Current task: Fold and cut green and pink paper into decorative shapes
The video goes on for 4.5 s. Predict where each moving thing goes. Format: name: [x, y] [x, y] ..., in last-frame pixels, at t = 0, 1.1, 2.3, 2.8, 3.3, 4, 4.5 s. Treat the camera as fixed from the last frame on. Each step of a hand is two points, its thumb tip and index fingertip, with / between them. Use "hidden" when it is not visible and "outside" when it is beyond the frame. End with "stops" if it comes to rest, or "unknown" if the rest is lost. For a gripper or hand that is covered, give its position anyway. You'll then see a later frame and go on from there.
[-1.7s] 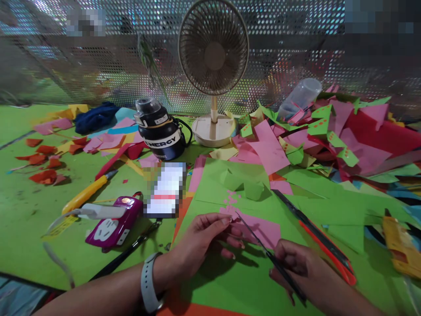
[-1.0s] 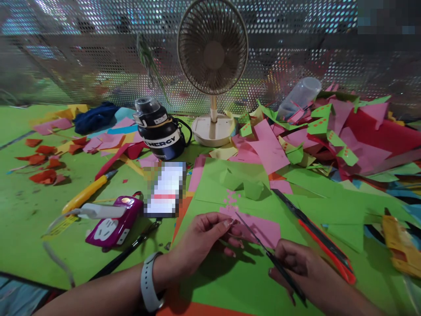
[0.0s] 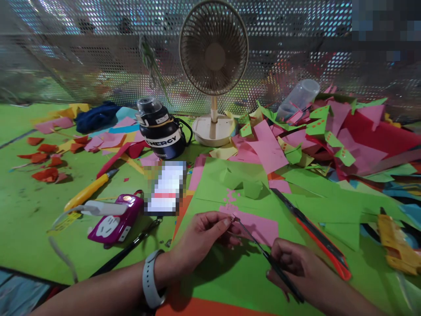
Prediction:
black scissors: [267, 255] [265, 252] [359, 230] hidden hidden [343, 215] [333, 206]
left hand: [235, 219]/[240, 225] [237, 221]/[239, 225] [237, 215]/[235, 219] [232, 211]/[231, 214] [227, 200]/[226, 200] [215, 151]/[214, 155] unknown
right hand: [258, 275]/[277, 272] [258, 274]/[276, 268] [375, 261]/[350, 249] unknown

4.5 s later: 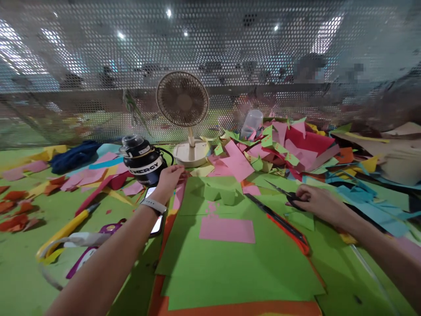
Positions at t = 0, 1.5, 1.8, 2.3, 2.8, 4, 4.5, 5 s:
folded green paper shape: [221, 193] [234, 187] [262, 180] stops
orange and black utility knife: [280, 223] [280, 223] [280, 223] [273, 209] [269, 205] [250, 198] stops
right hand: [288, 200]/[297, 200] [290, 204]/[297, 205] [285, 215]/[292, 218] [279, 215]/[283, 214] [273, 212]/[284, 213] [217, 217]/[214, 194] [210, 209]/[210, 186] [207, 211]/[208, 186]

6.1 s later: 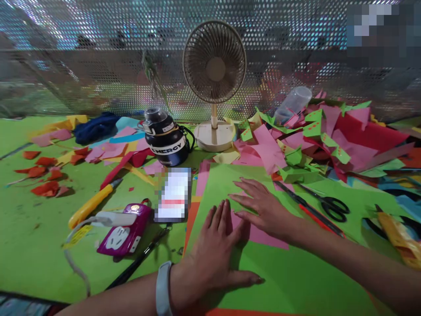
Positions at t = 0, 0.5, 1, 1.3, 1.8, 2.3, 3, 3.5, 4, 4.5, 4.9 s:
pink paper rectangle: [261, 233] [261, 233] [261, 233] [261, 233] [261, 233] [261, 233] [261, 233] [261, 233] [259, 230] [329, 211] [329, 211]
left hand: [258, 289]/[247, 217] [259, 289]/[249, 220] [261, 288]/[250, 218] [262, 286]/[251, 217] [259, 290]/[254, 218] [257, 293]/[254, 216] [259, 292]/[252, 218] [257, 291]/[252, 220] [252, 258]/[257, 214] [249, 255]/[256, 214] [251, 251]/[261, 221]
right hand: [236, 214]/[227, 197] [241, 243]/[226, 210] [247, 194]/[241, 192] [253, 190]/[241, 189] [257, 231]/[249, 205] [249, 237]/[237, 207] [248, 187]/[245, 186] [262, 210]/[257, 200] [278, 240]/[275, 231] [347, 199]/[337, 185] [309, 175]/[305, 178]

